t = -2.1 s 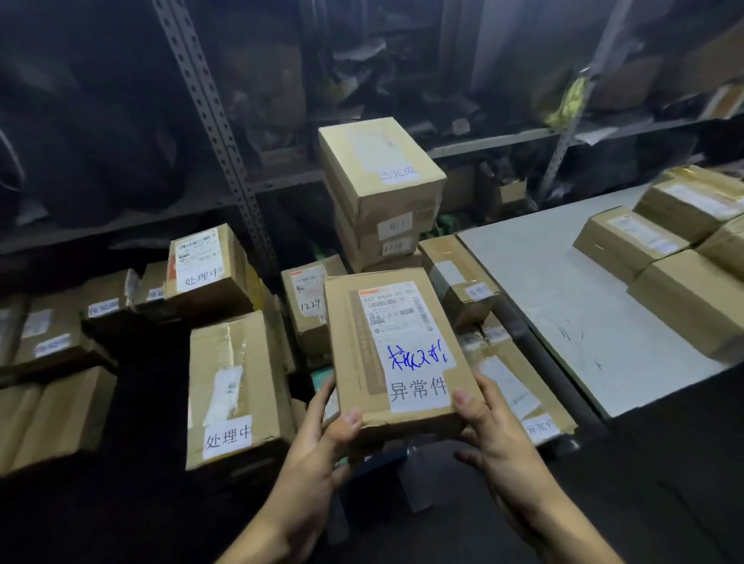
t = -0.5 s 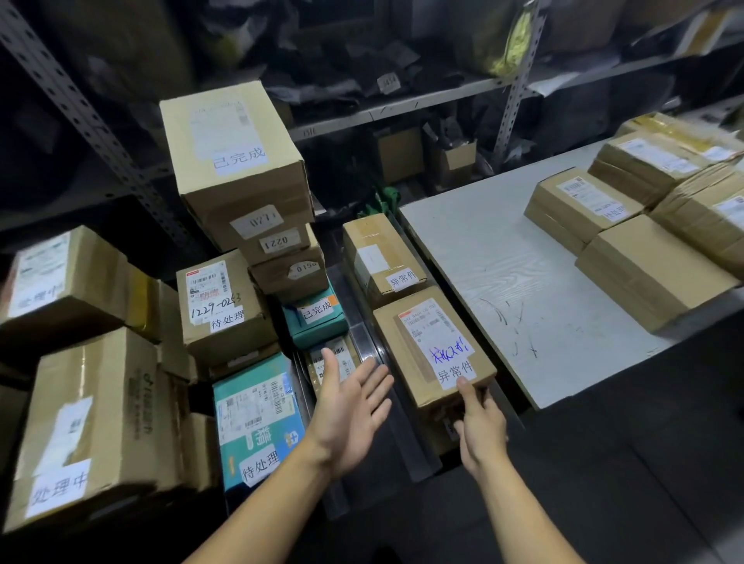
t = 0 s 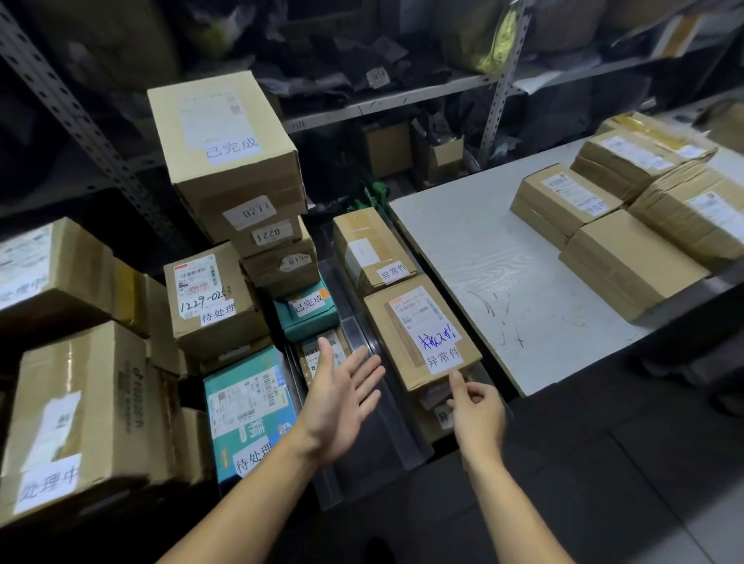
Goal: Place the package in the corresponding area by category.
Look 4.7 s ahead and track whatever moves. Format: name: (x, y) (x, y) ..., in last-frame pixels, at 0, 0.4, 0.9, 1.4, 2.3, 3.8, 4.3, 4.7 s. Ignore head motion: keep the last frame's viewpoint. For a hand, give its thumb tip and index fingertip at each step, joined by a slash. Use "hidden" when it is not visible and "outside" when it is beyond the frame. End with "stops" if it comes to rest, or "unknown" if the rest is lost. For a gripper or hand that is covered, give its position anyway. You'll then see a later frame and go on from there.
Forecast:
clear-taped cardboard box labeled 待处理: outside outside outside outside outside outside outside (72, 337)
left hand: (326, 338)/(372, 347) (304, 340)/(308, 321) outside outside outside outside outside (7, 394)/(25, 359)
right hand: (454, 370)/(456, 387) (335, 341)/(350, 319) outside outside outside outside outside (54, 417)/(83, 402)

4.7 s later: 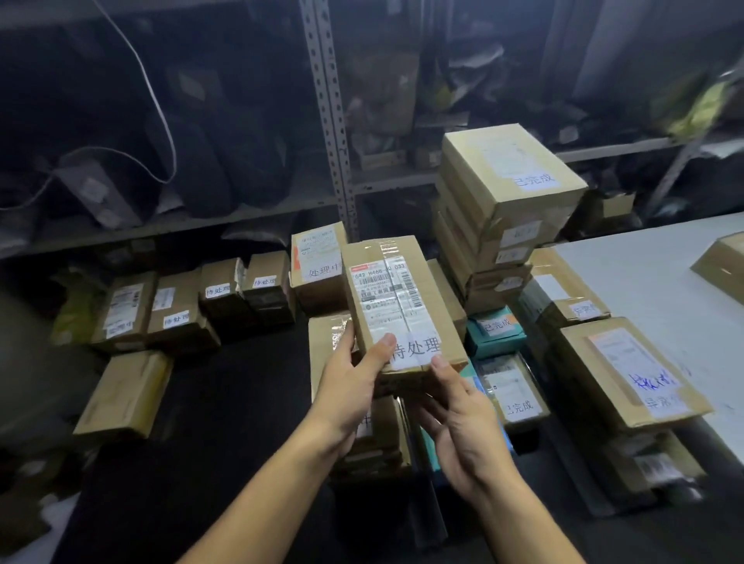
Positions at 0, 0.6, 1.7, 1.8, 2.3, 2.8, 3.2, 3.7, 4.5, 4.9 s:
clear-taped cardboard box labeled 待处理: (401, 308) (426, 281) (425, 294) stops
yellow-taped NOTO cardboard box: (123, 395) (123, 395) (123, 395) (123, 395) (126, 390) (156, 396) (164, 369) (236, 323) (379, 319) (402, 301)
left hand: (392, 338)/(389, 316) (337, 291)/(384, 310) (289, 327)/(292, 309) (247, 341)/(246, 325) (94, 403)/(76, 398) (129, 415)/(90, 400) (60, 390)/(88, 390) (112, 357)/(136, 339) (346, 355)/(347, 326) (389, 323)/(377, 293)
right hand: (433, 362)/(415, 360) (444, 301)/(440, 321) (323, 312)/(337, 280) (273, 325)/(287, 290) (92, 368)/(105, 341) (109, 373)/(122, 353) (129, 370)/(151, 358) (186, 343)/(183, 328) (381, 338)/(396, 333) (421, 355)/(427, 345)

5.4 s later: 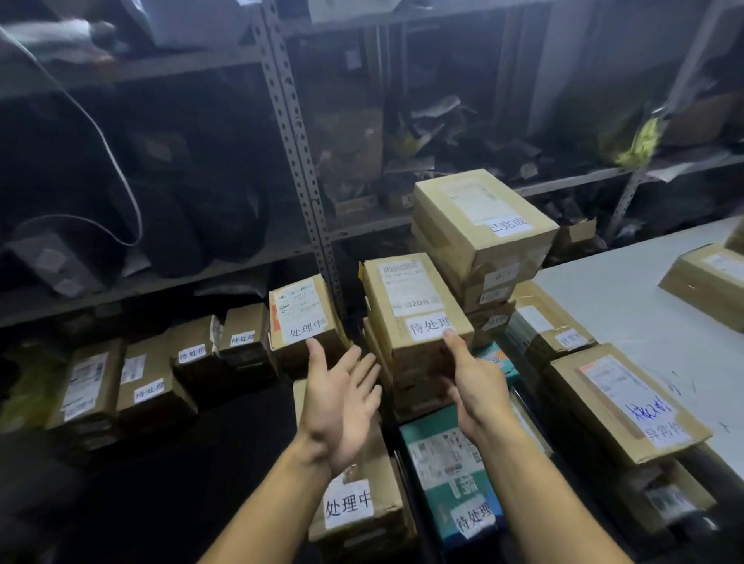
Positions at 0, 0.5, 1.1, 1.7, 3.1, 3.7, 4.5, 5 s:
flat cardboard box with small barcode and 待处理 label: (146, 374) (146, 374) (146, 374) (146, 374) (131, 357) (288, 344) (412, 280) (408, 282)
left hand: (314, 336)/(359, 348) (314, 341)/(369, 353) (270, 360)/(296, 348) (99, 408)/(107, 394) (84, 411)/(70, 389) (250, 408)/(237, 376) (309, 310)/(356, 314) (311, 314)/(367, 320)
right hand: (441, 331)/(437, 345) (442, 324)/(448, 349) (334, 364)/(351, 347) (142, 403)/(157, 387) (131, 395)/(133, 391) (298, 397)/(296, 394) (436, 303)/(444, 310) (434, 303)/(445, 309)

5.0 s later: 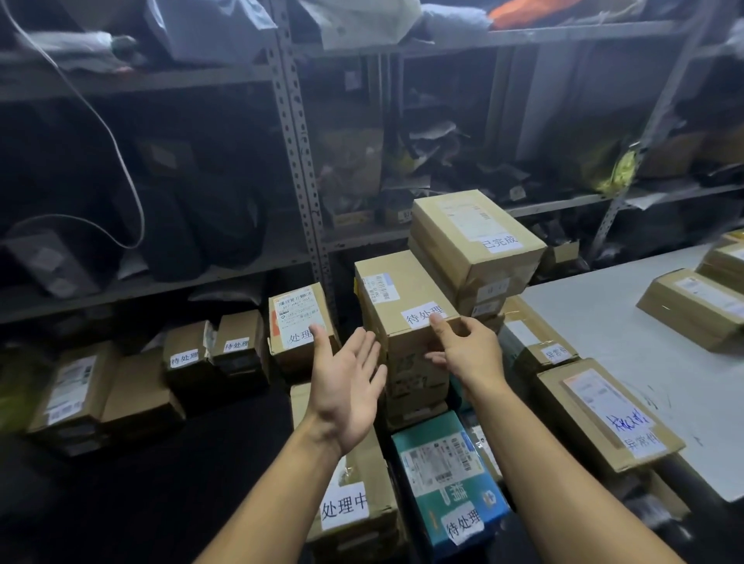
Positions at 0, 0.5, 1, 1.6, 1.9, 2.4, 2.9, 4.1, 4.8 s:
cardboard box with shipping label and 处理中 sticker: (72, 388) (72, 388) (72, 388) (72, 388) (72, 388) (71, 384) (55, 393) (192, 391) (346, 386)
left hand: (317, 318)/(367, 326) (320, 340)/(325, 323) (114, 405)/(107, 383) (13, 406)/(13, 391) (13, 383)/(11, 372) (55, 407)/(59, 404) (35, 413)/(40, 406) (173, 430)/(193, 398) (332, 428)/(336, 399)
right hand: (431, 312)/(440, 319) (375, 332)/(391, 303) (138, 390)/(155, 355) (31, 401)/(42, 377) (29, 372)/(58, 359) (71, 393)/(90, 391) (55, 406)/(73, 395) (202, 443)/(212, 438) (371, 438)/(376, 430)

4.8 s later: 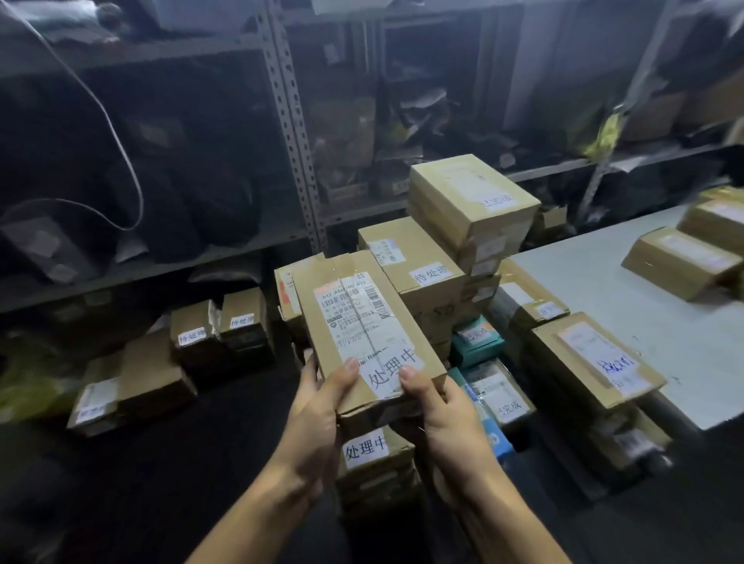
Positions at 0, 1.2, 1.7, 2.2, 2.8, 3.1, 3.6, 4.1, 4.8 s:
cardboard box with shipping label and 处理中 sticker: (366, 333) (356, 362) (352, 373) (352, 375) (352, 374) (351, 373) (367, 364) stops
left hand: (358, 368)/(356, 348) (346, 402)/(342, 379) (326, 404)/(332, 381) (328, 398)/(327, 375) (332, 403)/(325, 378) (333, 403)/(324, 382) (245, 390)/(226, 365) (111, 368)/(104, 354) (108, 358)/(103, 349)
right hand: (394, 373)/(393, 374) (380, 408)/(379, 405) (367, 409)/(365, 403) (367, 405)/(369, 396) (373, 409)/(367, 410) (369, 409)/(370, 414) (291, 395)/(316, 343) (130, 364)/(162, 331) (166, 344)/(197, 317)

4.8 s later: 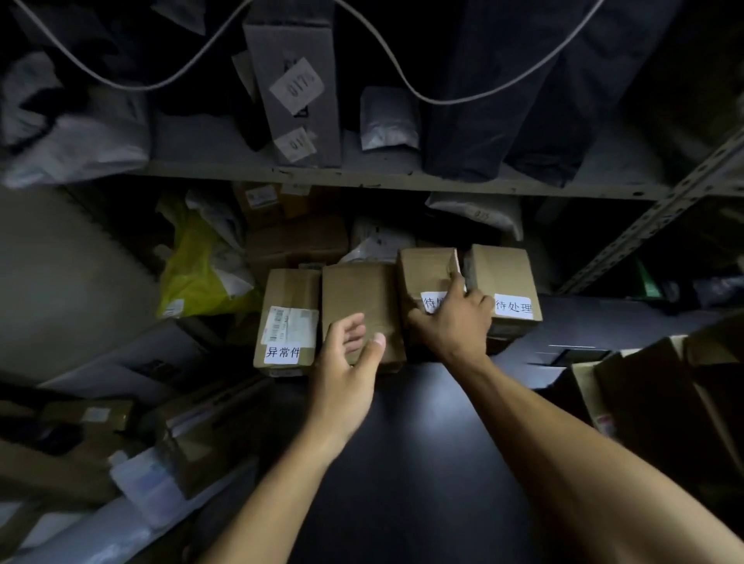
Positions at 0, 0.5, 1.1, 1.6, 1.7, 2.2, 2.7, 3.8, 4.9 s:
small crumpled cardboard box: (430, 283) (504, 380) outside hidden hidden hidden outside outside hidden
left hand: (378, 336)/(368, 315) (507, 387)/(458, 350) unknown
right hand: (413, 310)/(455, 278) (495, 491)/(594, 385) unknown

